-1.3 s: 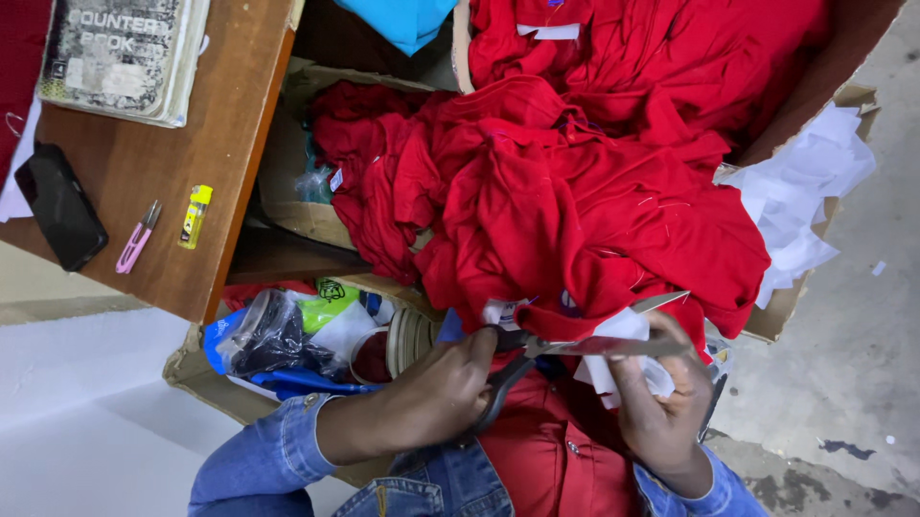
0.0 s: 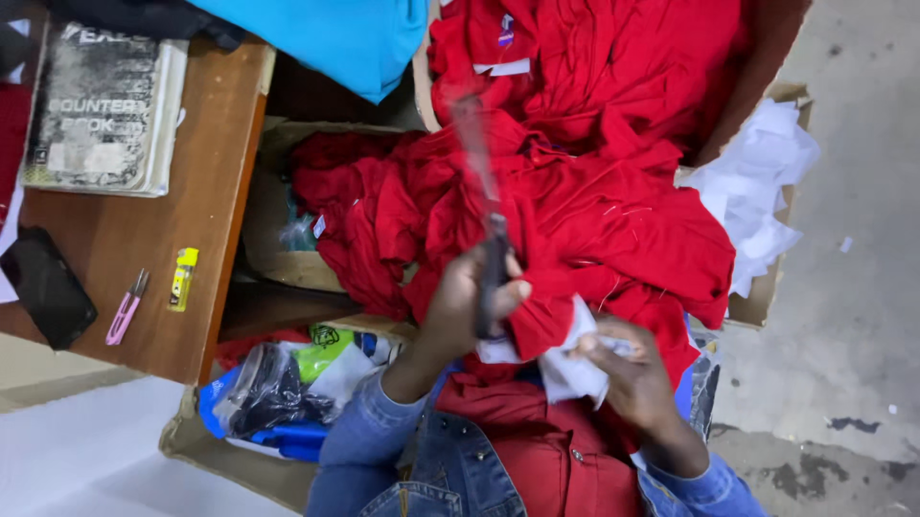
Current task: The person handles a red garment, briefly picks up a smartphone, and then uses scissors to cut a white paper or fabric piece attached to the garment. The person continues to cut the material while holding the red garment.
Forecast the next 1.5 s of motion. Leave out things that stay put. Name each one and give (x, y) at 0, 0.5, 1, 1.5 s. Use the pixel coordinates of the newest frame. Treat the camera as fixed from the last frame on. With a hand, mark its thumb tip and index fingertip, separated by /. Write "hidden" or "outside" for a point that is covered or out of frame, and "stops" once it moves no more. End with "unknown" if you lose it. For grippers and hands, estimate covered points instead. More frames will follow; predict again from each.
black-handled scissors: (493, 230) (489, 334) (477, 357) (486, 347)
red garment: (589, 258) (566, 241) stops
white backing fabric piece: (572, 362) (546, 314) (540, 311) (533, 316)
left hand: (534, 288)/(519, 277) (472, 369)/(469, 375) (446, 414)/(444, 403) (467, 400)/(461, 391)
right hand: (573, 342)/(564, 350) (557, 282)/(545, 280) (555, 269)/(555, 276) (546, 289)/(546, 289)

